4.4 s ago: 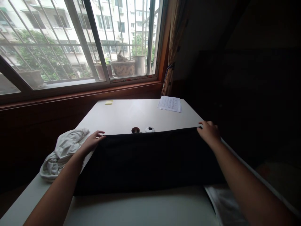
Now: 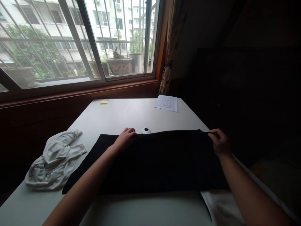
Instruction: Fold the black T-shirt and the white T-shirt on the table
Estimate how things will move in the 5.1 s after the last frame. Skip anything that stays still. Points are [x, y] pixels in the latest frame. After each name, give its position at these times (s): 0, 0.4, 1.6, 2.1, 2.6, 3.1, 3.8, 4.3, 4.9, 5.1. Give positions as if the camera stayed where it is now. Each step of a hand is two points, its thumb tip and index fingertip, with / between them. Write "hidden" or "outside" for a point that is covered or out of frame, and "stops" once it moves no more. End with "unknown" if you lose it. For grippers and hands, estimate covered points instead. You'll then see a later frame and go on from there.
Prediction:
black T-shirt: [150, 161] [150, 162] [154, 163] [143, 179] [142, 205] [143, 201] [145, 197] [145, 196] [143, 198] [143, 198]
left hand: [136, 139]/[138, 137] [135, 139]/[136, 139] [89, 167]/[86, 156] unknown
right hand: [209, 133]/[209, 133] [212, 133]/[214, 132] [216, 158]/[215, 158] [234, 177]/[232, 170] [215, 158]/[214, 153] [200, 149]/[198, 144] [211, 151]/[210, 147] [197, 147]/[195, 145] [197, 143]/[198, 140] [199, 142]/[199, 134]

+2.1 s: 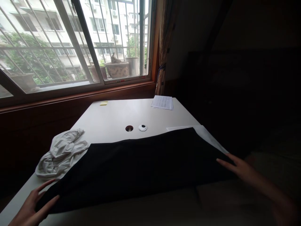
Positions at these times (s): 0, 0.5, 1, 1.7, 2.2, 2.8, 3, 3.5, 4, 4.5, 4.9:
black T-shirt: [141, 168] [140, 182] [140, 180] [141, 176] [142, 176] [140, 179] [140, 179] [142, 180] [142, 180] [142, 180] [144, 179]
right hand: [219, 161]/[217, 156] [203, 147]/[202, 142] [191, 140]/[189, 136] [199, 140]/[198, 137] [188, 139]/[187, 137] [188, 136]/[189, 133] [191, 135]/[191, 128] [170, 144]/[167, 135] [181, 138]/[178, 133] [183, 138]/[181, 134] [189, 137]/[188, 135]

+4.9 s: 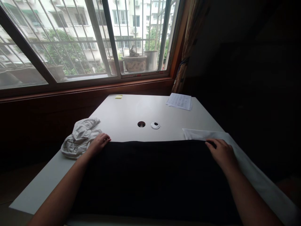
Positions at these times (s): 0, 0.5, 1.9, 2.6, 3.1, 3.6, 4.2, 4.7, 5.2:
black T-shirt: [153, 177] [155, 178] [158, 173] [158, 172] stops
left hand: [111, 139]/[110, 141] [100, 149]/[98, 142] [135, 142]/[136, 134] [146, 164]/[151, 150] [120, 143]/[122, 133] [112, 139]/[115, 134] [110, 138]/[114, 135] stops
right hand: [207, 143]/[206, 141] [210, 142]/[213, 142] [213, 144]/[218, 141] [214, 145]/[216, 143] stops

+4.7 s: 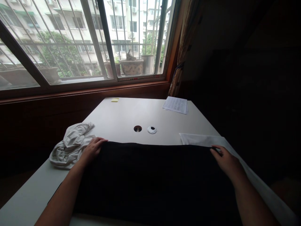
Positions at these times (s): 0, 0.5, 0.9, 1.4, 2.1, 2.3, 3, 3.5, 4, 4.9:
right hand: [211, 150]/[212, 147] [211, 150]/[213, 149] [211, 150]/[214, 149] [211, 150]/[214, 150] [212, 149]/[216, 146] [212, 149]/[216, 146] [212, 149]/[215, 147] [212, 149]/[215, 147] [212, 149]/[215, 147] [215, 152]/[219, 149]

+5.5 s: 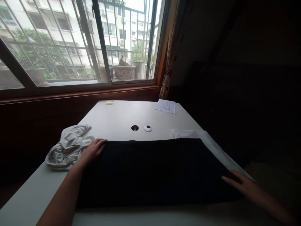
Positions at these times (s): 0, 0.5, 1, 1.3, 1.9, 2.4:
black T-shirt: [152, 171] [133, 172] [117, 176] [118, 175] [141, 177] [143, 176]
left hand: [104, 145]/[107, 140] [104, 147]/[107, 140] [104, 147]/[107, 141] [104, 147]/[107, 140] [125, 169]/[132, 160] [129, 165]/[140, 157]
right hand: [225, 174]/[226, 172] [163, 144]/[164, 138] [135, 174]/[133, 168] [148, 178]/[148, 160] [171, 172]/[169, 171] [161, 189]/[159, 191]

